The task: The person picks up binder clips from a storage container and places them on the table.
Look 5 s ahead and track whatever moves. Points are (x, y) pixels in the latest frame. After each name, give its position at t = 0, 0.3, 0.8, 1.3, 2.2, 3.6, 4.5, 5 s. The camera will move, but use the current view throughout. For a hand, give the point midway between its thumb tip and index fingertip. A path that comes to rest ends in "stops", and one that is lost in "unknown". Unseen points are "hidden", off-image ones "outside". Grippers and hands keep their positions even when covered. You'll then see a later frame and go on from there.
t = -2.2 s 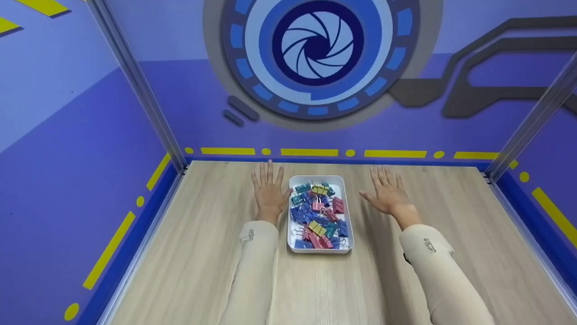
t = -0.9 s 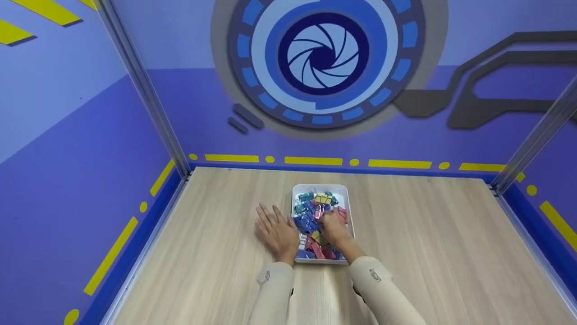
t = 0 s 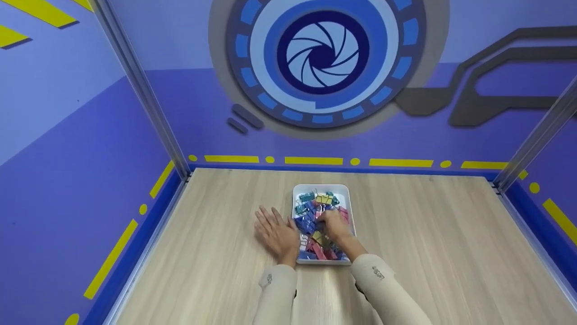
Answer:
blue binder clip: hidden (318, 221) (324, 202) (352, 182) (437, 213) (439, 242) stops
right hand: (323, 229) (317, 222) (321, 203) (349, 184) (438, 213) (418, 210) (322, 200) (323, 208)

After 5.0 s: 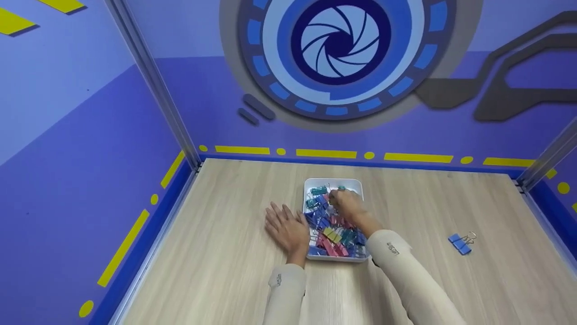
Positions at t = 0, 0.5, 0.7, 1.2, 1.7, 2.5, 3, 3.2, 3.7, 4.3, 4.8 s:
yellow binder clip: (333, 200) hidden hidden hidden (359, 188) (373, 189) (426, 214) (426, 219) (439, 227) stops
right hand: (335, 204) (334, 208) (334, 208) (344, 197) (358, 190) (374, 193) (430, 217) (431, 221) (448, 231) (451, 229) (380, 197)

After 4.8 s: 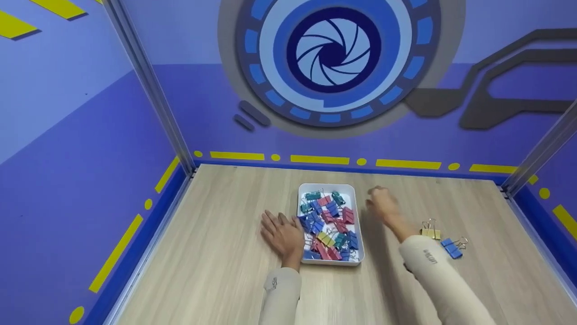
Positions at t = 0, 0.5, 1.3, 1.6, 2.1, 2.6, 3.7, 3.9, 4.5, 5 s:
right hand: (372, 201) (345, 222) unknown

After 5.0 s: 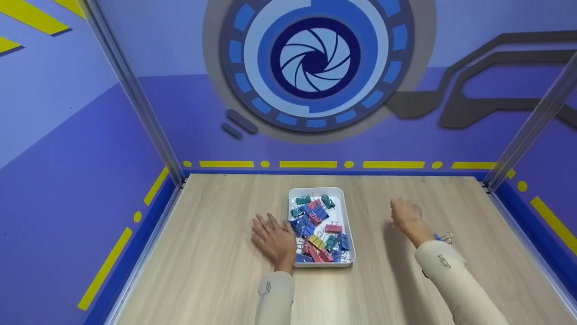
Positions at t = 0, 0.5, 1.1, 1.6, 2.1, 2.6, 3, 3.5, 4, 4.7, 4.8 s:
red binder clip: (334, 228) (334, 228) (334, 228) (334, 228) (330, 229) (330, 229) (330, 221) (350, 202) (392, 228) (402, 229) (405, 229)
right hand: (396, 217) (417, 238) (422, 237) (385, 212) (331, 233) (334, 234) (332, 229) (353, 211) (395, 232) unknown

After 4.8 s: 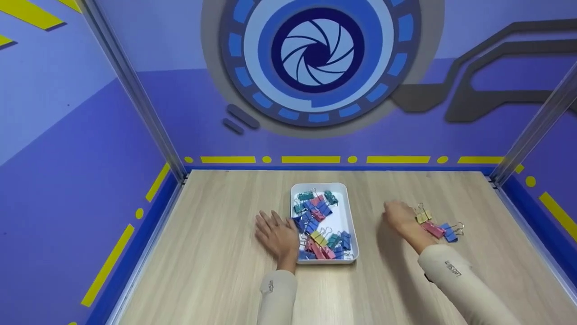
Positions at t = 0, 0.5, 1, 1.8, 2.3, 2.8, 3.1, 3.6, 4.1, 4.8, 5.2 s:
blue binder clip: (345, 240) (345, 240) (340, 233) (333, 222) (332, 211) (355, 204) (378, 214) (392, 217) (396, 217) (402, 218) (402, 218)
right hand: (390, 217) (345, 227) (340, 236) (338, 222) (340, 216) (361, 209) (383, 218) (398, 224) (387, 214) (336, 239) (338, 240)

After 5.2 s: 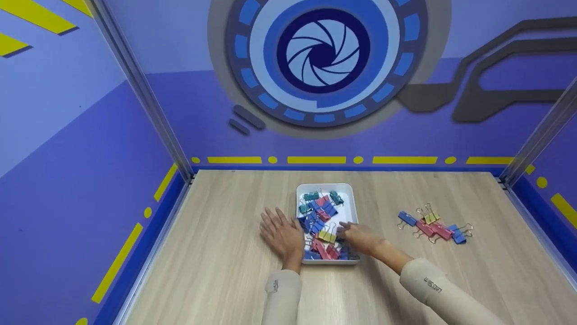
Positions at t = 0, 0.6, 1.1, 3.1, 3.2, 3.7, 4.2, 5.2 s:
green binder clip: (341, 234) (342, 240) (346, 237) hidden hidden (422, 235) stops
right hand: (343, 241) (349, 242) (350, 236) (400, 229) (382, 226) (334, 237) (331, 242) unknown

